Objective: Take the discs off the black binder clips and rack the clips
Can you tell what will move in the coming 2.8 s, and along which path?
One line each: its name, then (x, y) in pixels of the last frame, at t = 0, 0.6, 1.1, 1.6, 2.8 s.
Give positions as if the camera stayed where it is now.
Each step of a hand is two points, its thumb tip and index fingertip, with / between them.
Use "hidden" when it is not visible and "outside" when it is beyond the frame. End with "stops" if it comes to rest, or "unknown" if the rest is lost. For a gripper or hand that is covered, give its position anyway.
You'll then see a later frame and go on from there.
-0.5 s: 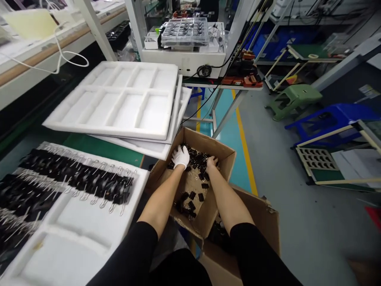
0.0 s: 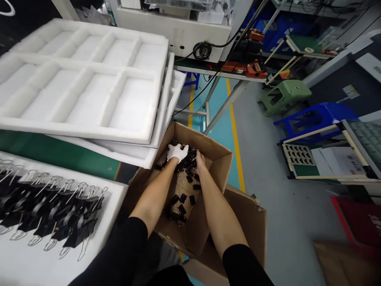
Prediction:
bunch of black binder clips: (189, 160) (187, 161) (187, 170) (198, 181) hidden
left hand: (187, 147)/(181, 149) (186, 149)/(183, 151) (184, 162)/(185, 163) (181, 188)/(184, 181) unknown

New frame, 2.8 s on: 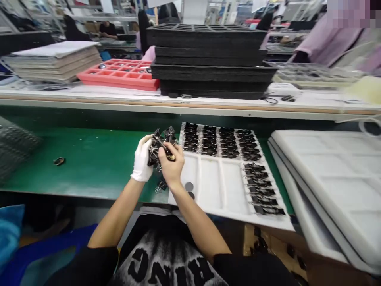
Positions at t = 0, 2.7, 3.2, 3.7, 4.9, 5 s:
bunch of black binder clips: (161, 147) (144, 155) stops
bunch of black binder clips: hidden (297, 281) (278, 261) (272, 268) (363, 254) (337, 231)
left hand: (151, 140)/(153, 137) (301, 263)/(290, 249) (287, 255)/(277, 240) (292, 271)/(281, 261) (346, 214)/(354, 208) (323, 197)/(331, 191)

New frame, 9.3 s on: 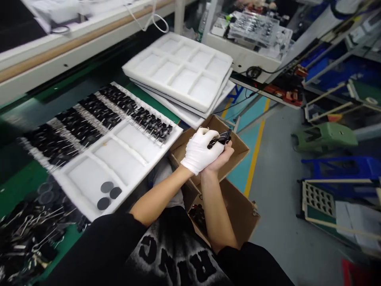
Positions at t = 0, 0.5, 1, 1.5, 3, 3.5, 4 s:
bunch of black binder clips: (219, 140) (5, 199) outside outside hidden hidden hidden
bunch of black binder clips: hidden (201, 156) (201, 156) (201, 156) hidden hidden (65, 231)
left hand: (217, 143)/(218, 139) outside/(0, 200) outside outside (169, 199)/(172, 199) (161, 217)/(161, 216) (2, 285)/outside
right hand: (225, 145)/(220, 142) (27, 191)/(13, 190) outside (24, 227)/outside unknown

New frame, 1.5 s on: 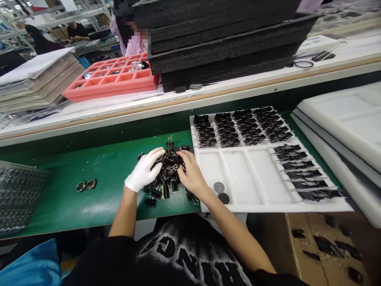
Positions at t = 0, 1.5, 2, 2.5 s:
bunch of black binder clips: (327, 246) hidden hidden (268, 220)
left hand: (160, 163)/(166, 151) (257, 247)/(256, 248) (248, 257)/(249, 256) (182, 194)/(184, 178)

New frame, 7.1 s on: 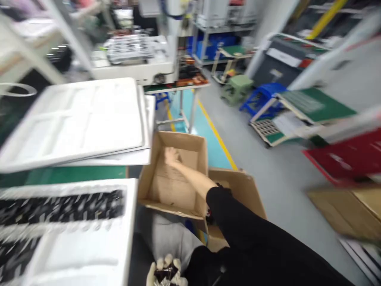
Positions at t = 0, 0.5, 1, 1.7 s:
black binder clip: hidden (165, 160) (114, 251) hidden
right hand: (155, 151)/(157, 146) (158, 159)/(161, 157) (116, 258)/(104, 236) unknown

